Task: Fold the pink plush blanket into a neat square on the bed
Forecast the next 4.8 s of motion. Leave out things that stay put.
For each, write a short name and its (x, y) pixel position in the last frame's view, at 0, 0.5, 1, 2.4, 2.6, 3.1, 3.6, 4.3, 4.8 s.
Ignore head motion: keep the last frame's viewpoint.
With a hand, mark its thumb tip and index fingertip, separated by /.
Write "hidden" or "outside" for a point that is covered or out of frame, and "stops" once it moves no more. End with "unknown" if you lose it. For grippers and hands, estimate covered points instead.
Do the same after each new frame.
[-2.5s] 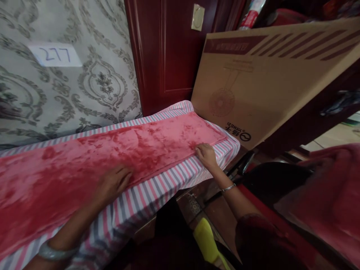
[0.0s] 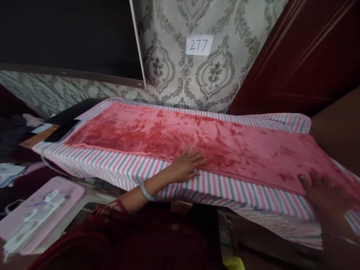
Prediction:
pink plush blanket: (194, 140) (194, 140) (194, 140) (194, 140) (194, 140) (194, 140) (194, 140) (186, 139) (188, 139)
left hand: (198, 174)/(206, 161) (166, 166)/(168, 153) (152, 155)/(151, 142) (173, 170)/(176, 155) (169, 167)/(170, 151) (129, 149)/(123, 141) (100, 145)/(92, 140) (73, 136)/(69, 136) (75, 130)/(70, 128)

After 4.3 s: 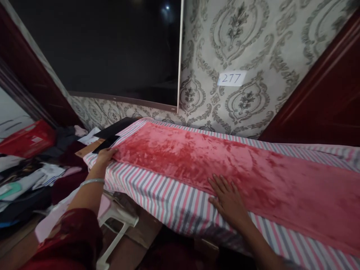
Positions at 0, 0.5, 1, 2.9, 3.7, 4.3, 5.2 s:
pink plush blanket: (225, 165) (228, 165) (249, 173) (245, 180) (249, 175) (253, 172) (262, 169)
left hand: (117, 149)/(114, 149) (120, 144)/(117, 142) (199, 151)/(199, 149) (214, 188)/(224, 181) (220, 190)/(228, 186) (167, 179)/(165, 161) (166, 169)/(166, 157)

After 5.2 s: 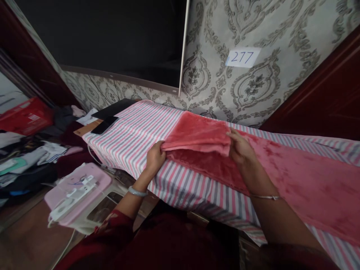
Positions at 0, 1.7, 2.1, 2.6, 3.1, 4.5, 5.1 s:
pink plush blanket: (256, 156) (241, 158) (240, 160) (240, 161) (242, 161) (239, 157) (237, 157)
left hand: (163, 152)/(164, 141) (181, 123)/(178, 123) (183, 115)/(178, 118) (187, 116)/(183, 116) (188, 116)/(184, 116) (174, 134)/(172, 127) (175, 134)/(172, 127)

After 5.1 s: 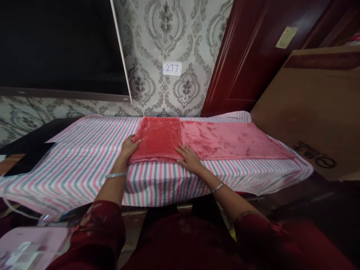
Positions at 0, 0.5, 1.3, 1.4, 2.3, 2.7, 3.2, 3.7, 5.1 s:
pink plush blanket: (194, 140) (192, 138) (197, 140) (196, 138) (203, 140) (206, 139) (203, 141) (202, 138) (163, 138)
left hand: (141, 141)/(135, 135) (138, 146)/(130, 138) (139, 148)/(134, 142) (138, 149)/(134, 141) (139, 144)/(131, 140) (137, 144)/(130, 143) (136, 147)/(130, 142) (139, 151)/(130, 144) (78, 144)/(56, 135)
right hand: (175, 161)/(175, 149) (175, 160)/(174, 148) (175, 161)/(174, 149) (175, 162)/(174, 149) (175, 165)/(173, 149) (175, 166)/(172, 151) (177, 166)/(174, 154) (158, 136)/(149, 129) (111, 111)/(102, 104)

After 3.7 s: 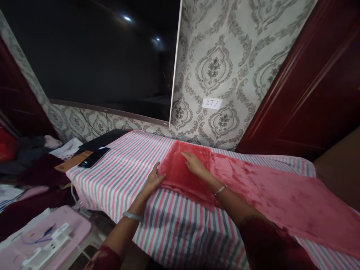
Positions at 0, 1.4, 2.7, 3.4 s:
pink plush blanket: (236, 180) (191, 167) (189, 169) (191, 171)
left hand: (166, 173)/(160, 163) (126, 156)/(116, 145) (183, 171)/(181, 162) (184, 174)/(184, 164)
right hand: (187, 162)/(179, 153) (154, 132)/(149, 126) (300, 207)/(307, 205) (326, 219)/(327, 219)

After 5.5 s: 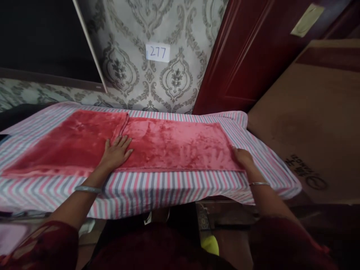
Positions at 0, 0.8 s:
pink plush blanket: (141, 143) (132, 144)
left hand: (131, 149)/(132, 139) (161, 160)/(164, 151)
right hand: (233, 147)/(233, 153) (221, 136)/(218, 137)

